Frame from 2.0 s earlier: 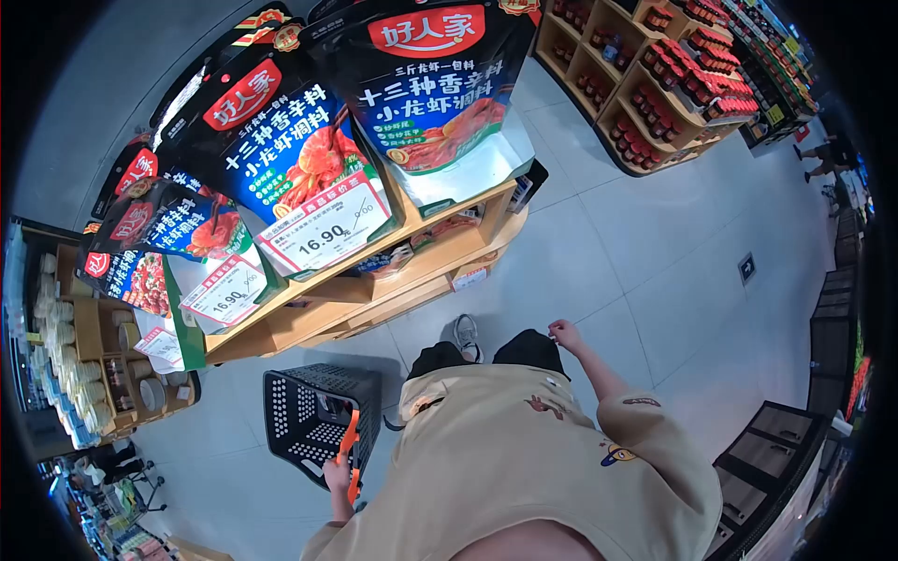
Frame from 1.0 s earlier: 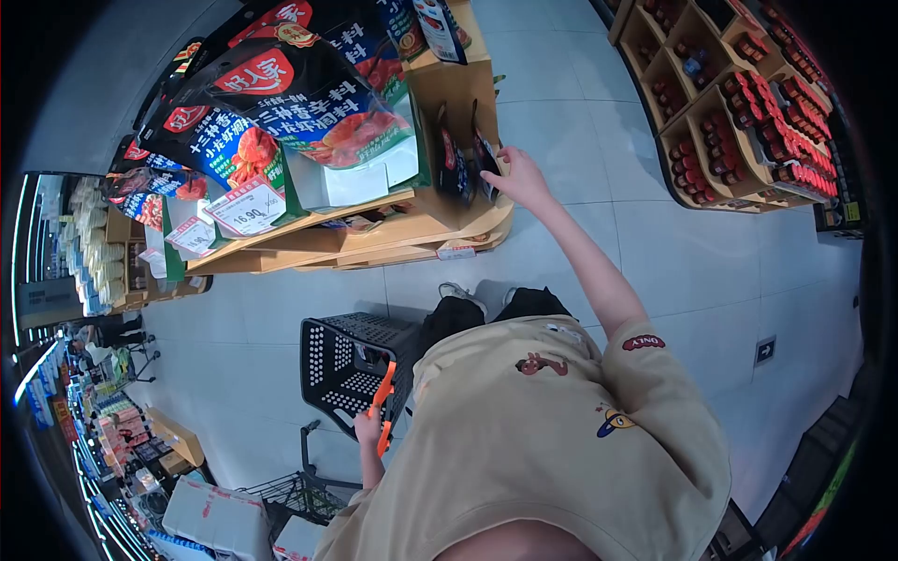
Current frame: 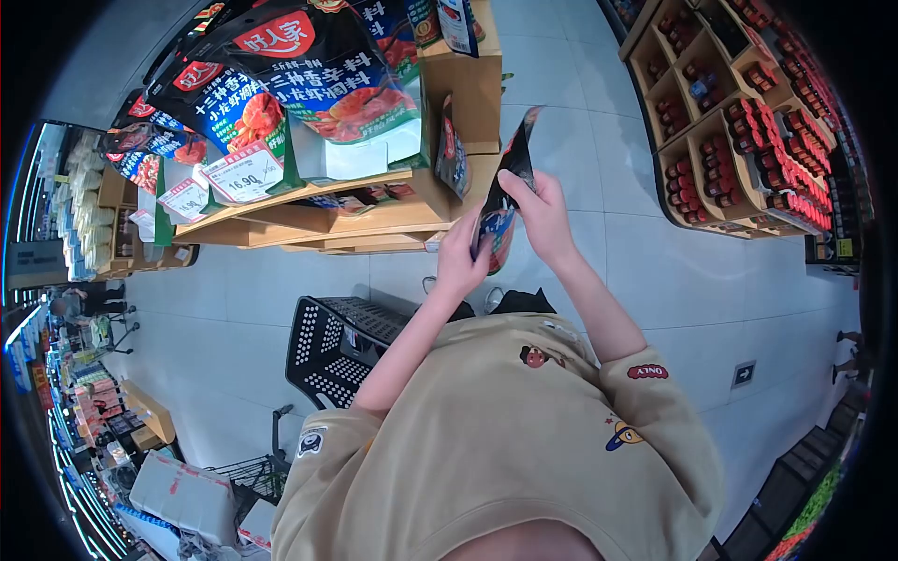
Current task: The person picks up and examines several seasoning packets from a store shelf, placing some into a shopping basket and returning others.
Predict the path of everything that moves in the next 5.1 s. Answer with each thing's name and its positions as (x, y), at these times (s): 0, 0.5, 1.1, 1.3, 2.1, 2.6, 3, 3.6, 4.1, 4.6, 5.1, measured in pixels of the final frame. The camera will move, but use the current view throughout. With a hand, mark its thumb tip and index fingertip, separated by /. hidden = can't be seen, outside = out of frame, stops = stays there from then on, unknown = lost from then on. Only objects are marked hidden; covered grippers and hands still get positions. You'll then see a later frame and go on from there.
black and blue crayfish seasoning packet: (505, 196) (478, 190) (504, 185) (521, 172) (515, 177) (517, 177) (519, 177) (493, 199) (505, 211) (508, 218) (504, 218)
left hand: (491, 240)/(478, 201) (428, 195)/(442, 191) (440, 195)/(465, 189) (483, 236)/(476, 204) (491, 249)/(477, 214) (456, 225)/(478, 209) (472, 234)/(475, 210) (409, 235)/(480, 204) (399, 242)/(460, 208) unknown
right hand: (504, 172)/(500, 190) (545, 201)/(539, 190) (550, 228)/(535, 210) (561, 217)/(549, 200) (560, 215)/(549, 200) (566, 210)/(554, 203) (566, 214)/(553, 206) (512, 300)/(505, 263) (568, 222)/(550, 207) (561, 224)/(548, 212) (556, 227)/(578, 201)

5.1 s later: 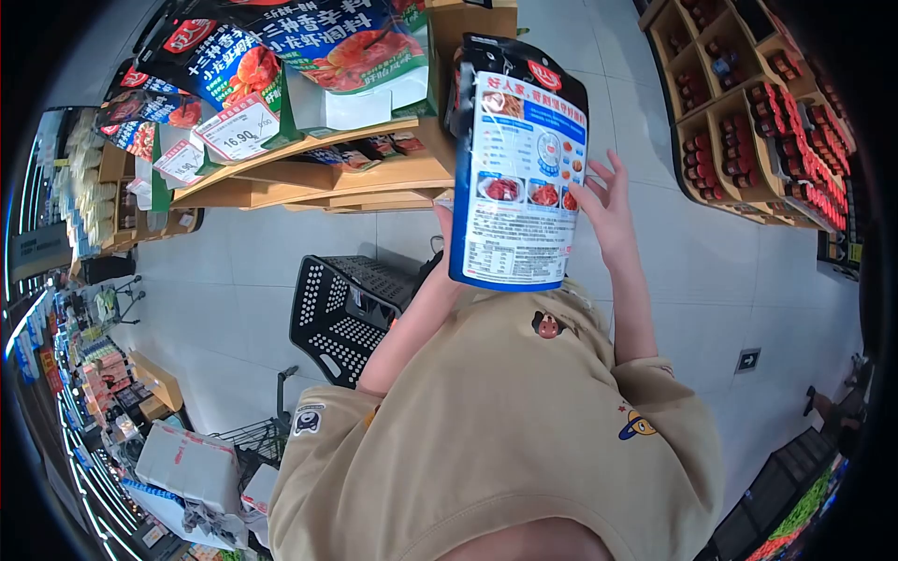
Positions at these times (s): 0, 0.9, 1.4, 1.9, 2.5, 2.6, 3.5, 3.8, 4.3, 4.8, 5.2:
black and blue crayfish seasoning packet: (519, 165) (560, 180) (535, 156) (486, 110) (491, 123) stops
black and blue crayfish seasoning packet: (330, 31) (330, 31) (330, 31) (330, 31) (330, 31) (330, 31) (341, 11) (394, 72) (445, 108) (450, 105) (458, 108)
left hand: (418, 195)/(500, 171) (509, 199)/(497, 164) (519, 178)/(519, 174) (487, 140)/(477, 125) (473, 195)/(467, 179) (456, 214)/(455, 201) (370, 238)/(331, 198) (376, 228)/(335, 193) (413, 230)/(412, 214) (416, 231)/(416, 214) (421, 237)/(422, 218)
right hand: (573, 185)/(597, 160) (610, 183)/(602, 182) (609, 208)/(610, 191) (601, 241)/(601, 226) (530, 133)/(525, 115) (475, 77)/(478, 41) outside (442, 29)/(431, 18) (501, 74)/(498, 37) (503, 75)/(501, 43) (509, 82)/(509, 48)

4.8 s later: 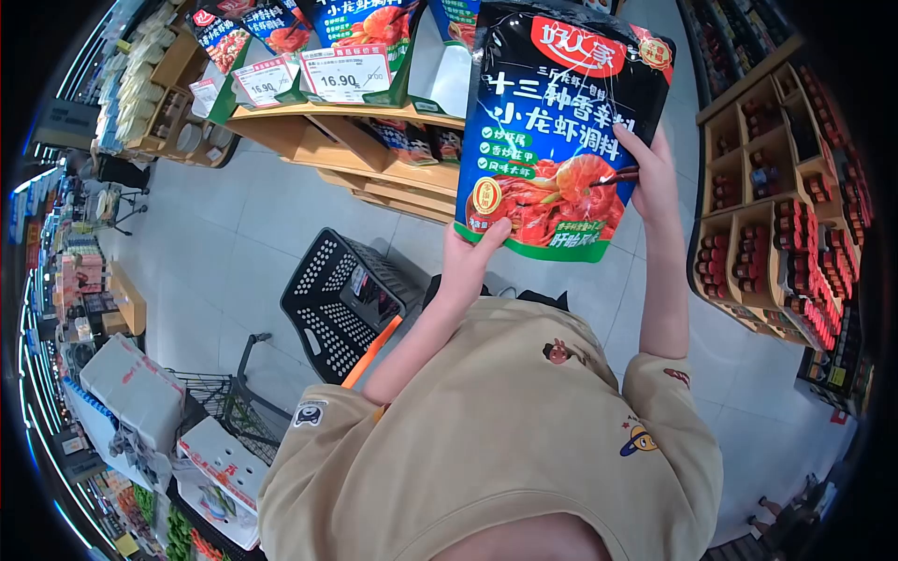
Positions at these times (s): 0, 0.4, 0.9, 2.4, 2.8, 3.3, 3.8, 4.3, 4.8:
black and blue crayfish seasoning packet: (558, 132) (562, 137) (595, 173) (562, 166) (556, 167) (541, 187) (515, 225) (381, 317) (308, 302)
left hand: (503, 222)/(504, 209) (504, 230)/(505, 215) (521, 255)/(544, 231) (501, 270)/(506, 224) (496, 268)/(503, 227) (485, 279)/(491, 243) (433, 317)/(439, 296) (329, 347)/(338, 293) (290, 312)/(294, 313)
right hand: (618, 125)/(621, 100) (622, 133)/(626, 107) (557, 253)/(598, 172) unknown

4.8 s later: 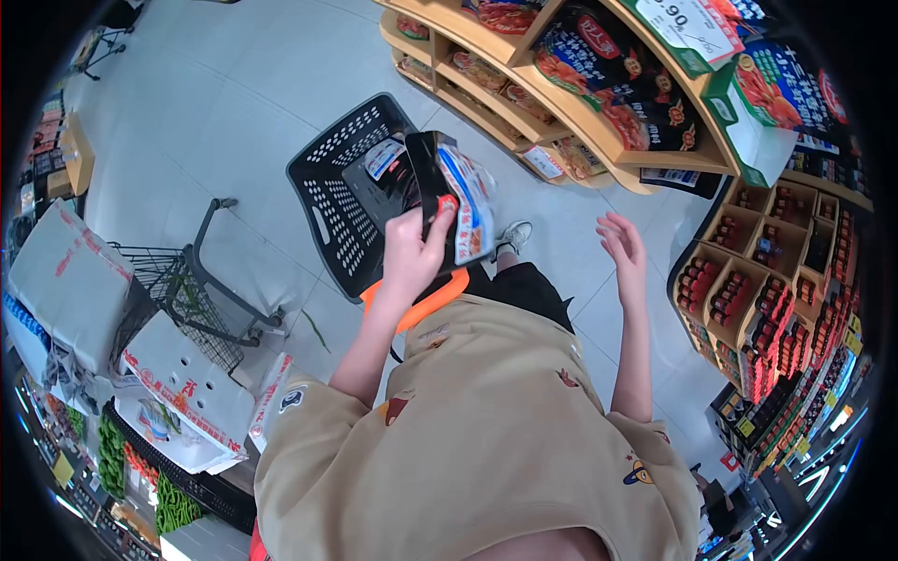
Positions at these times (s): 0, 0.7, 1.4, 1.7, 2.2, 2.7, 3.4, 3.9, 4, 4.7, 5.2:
black and blue crayfish seasoning packet: (449, 199) (357, 183) (380, 187) (388, 186) (412, 176) stops
black and blue crayfish seasoning packet: (578, 56) (578, 56) (578, 56) (578, 56) (578, 56) (578, 56) (579, 54) (587, 78) (589, 83) (599, 240) (604, 192)
left hand: (451, 213)/(447, 215) (347, 192)/(346, 197) (363, 220)/(365, 220) (386, 230)/(391, 228) (408, 205)/(412, 201) (476, 174)/(477, 168) (440, 287)/(431, 290) (414, 259)/(406, 270) (410, 251)/(403, 262) (550, 258)/(559, 203) (566, 189)/(567, 198)
right hand: (607, 238)/(609, 216) (588, 355)/(585, 353) (582, 365)/(577, 364) (583, 355)/(578, 354) (586, 348)/(580, 346) (618, 292)/(615, 289) (615, 84)/(625, 86) (632, 97)/(631, 98) (630, 103)/(628, 106) (672, 244)/(662, 223) (680, 248)/(656, 225)

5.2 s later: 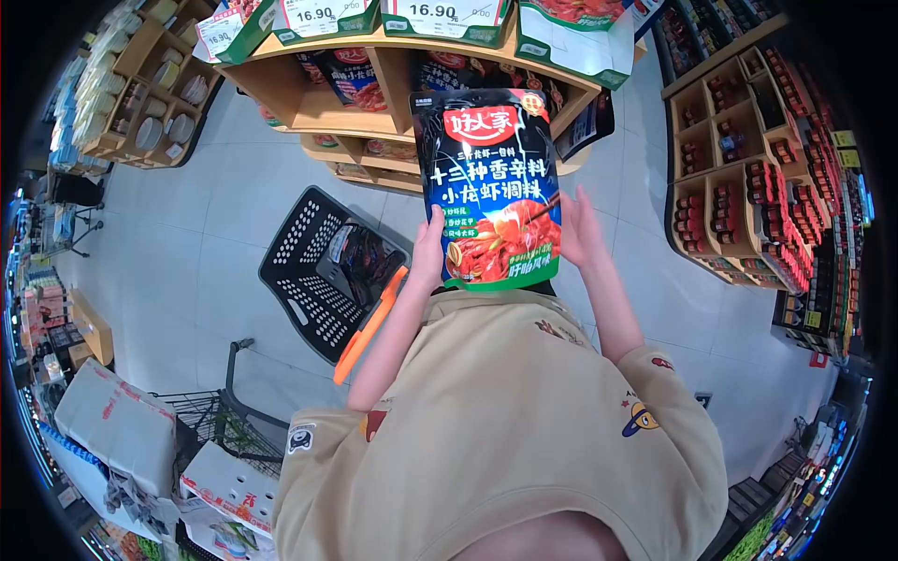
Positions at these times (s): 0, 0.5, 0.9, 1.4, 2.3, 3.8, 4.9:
black and blue crayfish seasoning packet: (488, 189) (480, 185) (482, 190) (483, 187) (421, 205) (409, 207) (418, 207)
left hand: (432, 206)/(449, 213) (425, 203)/(447, 204) (434, 202)/(457, 200) (443, 198)/(455, 200) (467, 195)/(483, 224) (455, 195)/(471, 212) (454, 199)/(489, 209)
right hand: (569, 189)/(537, 186) (533, 220)/(524, 203) (537, 226)/(528, 210) (534, 228)/(524, 217) (471, 301)/(444, 290) (484, 271)/(476, 263) (481, 286)/(474, 276)

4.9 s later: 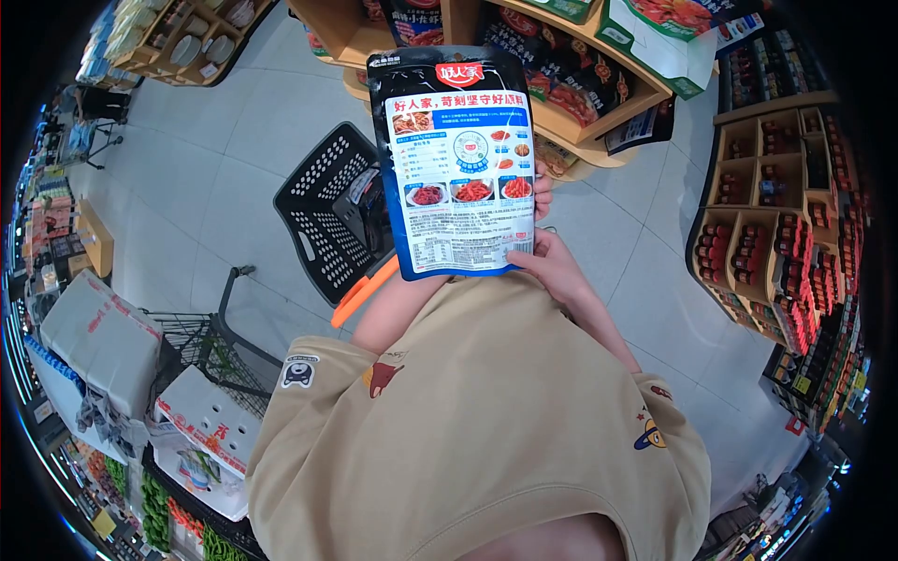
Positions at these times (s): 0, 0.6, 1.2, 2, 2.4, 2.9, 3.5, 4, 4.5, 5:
black shopping basket with orange handle: (340, 208) (340, 208) (340, 208) (340, 208) (340, 208) (340, 208) (324, 189) (329, 206) (311, 196) (253, 162)
black and blue crayfish seasoning packet: (456, 161) (488, 173) (414, 170) (343, 188) (349, 177) (362, 187) (362, 187) (362, 185) (352, 179) (323, 155)
left hand: (503, 158)/(538, 176) (428, 139)/(477, 140) (415, 163)/(405, 162) (316, 191)/(316, 198) (328, 178)/(330, 173) (367, 213)/(365, 209) (343, 292)/(341, 303) (367, 275)/(361, 284) (348, 236)/(345, 247) (283, 198)/(282, 208)
right hand: (510, 255)/(503, 243) (559, 234)/(553, 222) (568, 217)/(563, 201) (509, 279)/(513, 273) (494, 283)/(495, 280) (482, 285)/(483, 282) (522, 302)/(521, 298) (529, 311)/(527, 309) (521, 304)/(518, 305) (468, 268)/(468, 270)

